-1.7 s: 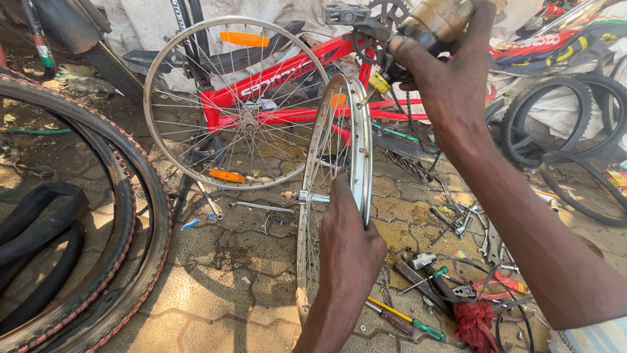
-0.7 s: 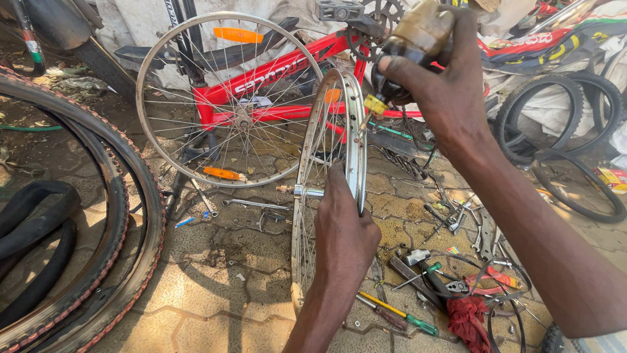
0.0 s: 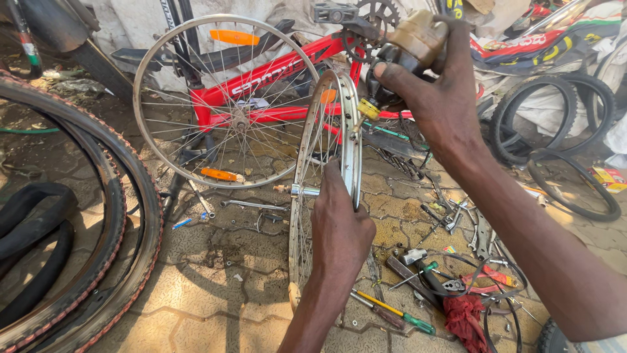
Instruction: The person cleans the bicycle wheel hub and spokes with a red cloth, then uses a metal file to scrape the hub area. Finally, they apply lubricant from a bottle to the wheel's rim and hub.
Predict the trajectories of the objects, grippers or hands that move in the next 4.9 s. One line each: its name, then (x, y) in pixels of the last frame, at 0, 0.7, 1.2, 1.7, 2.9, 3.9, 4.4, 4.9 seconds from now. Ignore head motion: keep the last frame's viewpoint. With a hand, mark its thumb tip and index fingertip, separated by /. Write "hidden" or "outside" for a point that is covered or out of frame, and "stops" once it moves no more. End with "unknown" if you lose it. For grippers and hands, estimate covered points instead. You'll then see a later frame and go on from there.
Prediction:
oil bottle with yellow cap: (403, 61) (424, 53) (414, 36) (406, 52) (391, 62) (409, 54) (405, 45) (407, 51)
left hand: (357, 213)/(328, 161) (353, 244)/(324, 183) (356, 237)/(324, 178) (347, 222)/(321, 169) (350, 200)/(319, 153) (332, 220)/(324, 183) (344, 217)/(327, 175) (347, 210)/(332, 175)
right hand: (377, 74)/(424, 19) (406, 51)/(442, 35) (389, 50)/(438, 11) (389, 44)/(419, 26) (373, 70)/(410, 28) (387, 58)/(422, 32) (381, 51)/(426, 14) (385, 57)/(425, 20)

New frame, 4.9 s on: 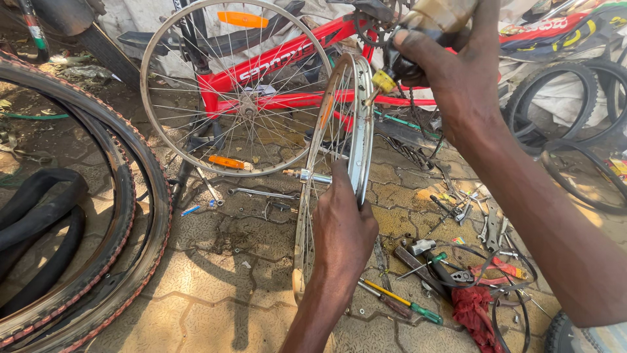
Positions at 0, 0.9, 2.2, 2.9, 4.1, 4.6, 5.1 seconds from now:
bare silver bicycle wheel: (331, 177) (330, 175) (341, 168) (333, 185) (334, 185) (335, 178) (333, 189)
oil bottle with yellow cap: (425, 33) (421, 40) (428, 73) (415, 40) (415, 46) (430, 48) (429, 44)
left hand: (356, 201)/(341, 164) (351, 194)/(344, 163) (348, 220)/(343, 155) (362, 195)/(346, 151) (366, 186)/(348, 144) (366, 198)/(339, 142) (358, 217)/(341, 162)
right hand: (401, 40)/outside (400, 45)/(437, 11) (420, 40)/(412, 62) (406, 37)/(445, 17) (401, 47)/(439, 14) (422, 36)/(445, 27) (421, 31)/(456, 25)

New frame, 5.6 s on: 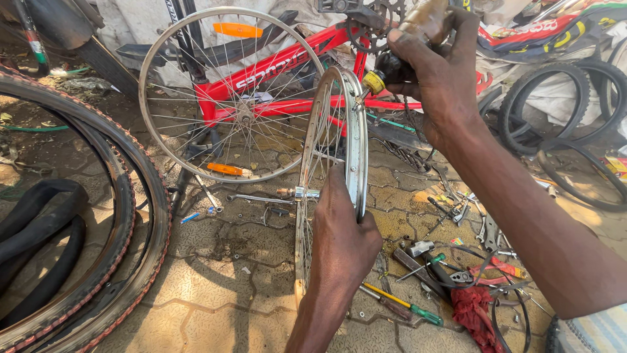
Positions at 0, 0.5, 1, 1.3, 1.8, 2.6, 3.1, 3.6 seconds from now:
oil bottle with yellow cap: (409, 46) (410, 53) (404, 54) (401, 57) (394, 65) (422, 60) (414, 47) (414, 38)
left hand: (362, 217)/(341, 167) (360, 205)/(340, 154) (361, 198)/(345, 151) (362, 192)/(344, 150) (364, 182)/(345, 146) (346, 228)/(328, 176) (355, 229)/(331, 178) (352, 235)/(331, 181)
right hand: (398, 39)/(438, 21) (399, 44)/(434, 23) (390, 50)/(427, 20) (387, 52)/(420, 25) (379, 63)/(412, 31) (418, 46)/(434, 44) (404, 40)/(441, 21) (395, 41)/outside

